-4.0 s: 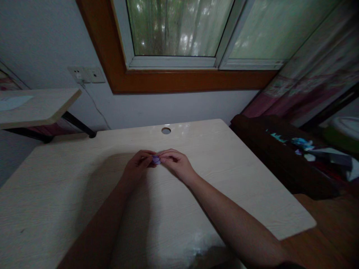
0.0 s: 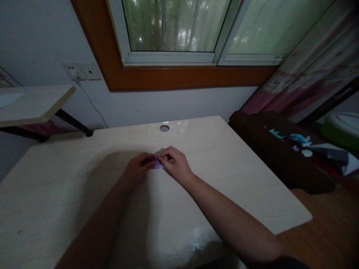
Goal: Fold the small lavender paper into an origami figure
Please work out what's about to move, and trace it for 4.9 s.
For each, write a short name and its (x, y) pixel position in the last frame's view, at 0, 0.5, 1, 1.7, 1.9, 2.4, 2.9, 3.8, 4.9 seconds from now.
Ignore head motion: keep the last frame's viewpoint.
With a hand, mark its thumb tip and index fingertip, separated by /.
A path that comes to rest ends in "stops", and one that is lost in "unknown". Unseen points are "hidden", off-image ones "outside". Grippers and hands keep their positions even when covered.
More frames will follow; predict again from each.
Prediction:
small lavender folded paper: (158, 162) (153, 159) (155, 159) (153, 153) (154, 153) (156, 155) (157, 157) (156, 157) (154, 158)
left hand: (156, 163)/(156, 160) (154, 159)/(154, 154) (153, 158)/(153, 151) (148, 155)/(148, 154) (148, 155)/(148, 156) (154, 160)/(153, 156) (155, 160)/(156, 157) (154, 160)/(155, 159) (153, 160)/(151, 156)
right hand: (159, 159)/(161, 160) (158, 162)/(155, 161) (159, 160)/(157, 160) (159, 157)/(162, 152) (157, 159)/(159, 156) (158, 159)/(161, 158) (160, 160)/(161, 156) (159, 160)/(159, 157) (159, 160)/(156, 159)

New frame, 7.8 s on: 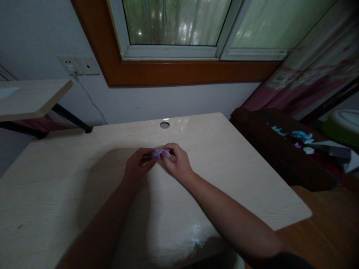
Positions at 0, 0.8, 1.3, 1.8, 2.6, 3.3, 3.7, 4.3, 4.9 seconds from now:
left hand: (156, 160)/(154, 152) (154, 157)/(153, 154) (151, 154)/(151, 155) (152, 155)/(153, 153) (154, 157)/(155, 155) stops
right hand: (163, 154)/(163, 150) (159, 160)/(157, 152) (157, 164)/(156, 154) (159, 160)/(157, 155) (160, 153)/(158, 152) (156, 159)/(158, 157) (158, 159)/(157, 154) (158, 156)/(159, 148) (158, 156)/(157, 152)

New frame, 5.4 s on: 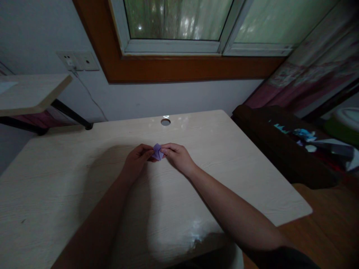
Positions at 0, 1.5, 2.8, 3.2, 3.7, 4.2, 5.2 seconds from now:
left hand: (154, 150)/(153, 151) (158, 157)/(157, 152) (158, 155)/(155, 151) (160, 158)/(158, 156) (158, 156)/(155, 156) (154, 152)/(151, 151) (156, 153)/(153, 148)

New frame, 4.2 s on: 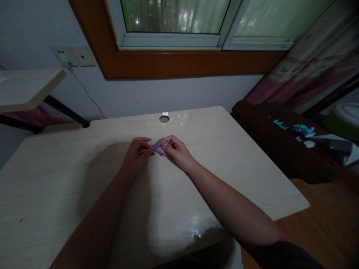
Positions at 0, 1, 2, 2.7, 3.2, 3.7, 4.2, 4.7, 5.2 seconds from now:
right hand: (162, 146)/(162, 145) (157, 152)/(160, 151) (157, 152)/(159, 149) (158, 151)/(161, 151) (160, 151)/(161, 152) (160, 150)/(161, 153) (160, 151)/(157, 148) stops

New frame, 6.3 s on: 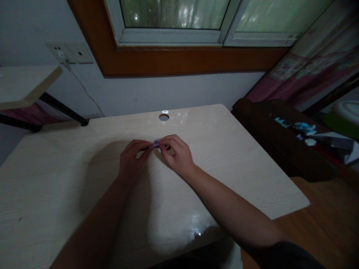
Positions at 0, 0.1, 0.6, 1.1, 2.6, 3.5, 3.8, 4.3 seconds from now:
small lavender folded paper: (156, 144) (156, 144) (155, 146) (155, 148) (155, 150) stops

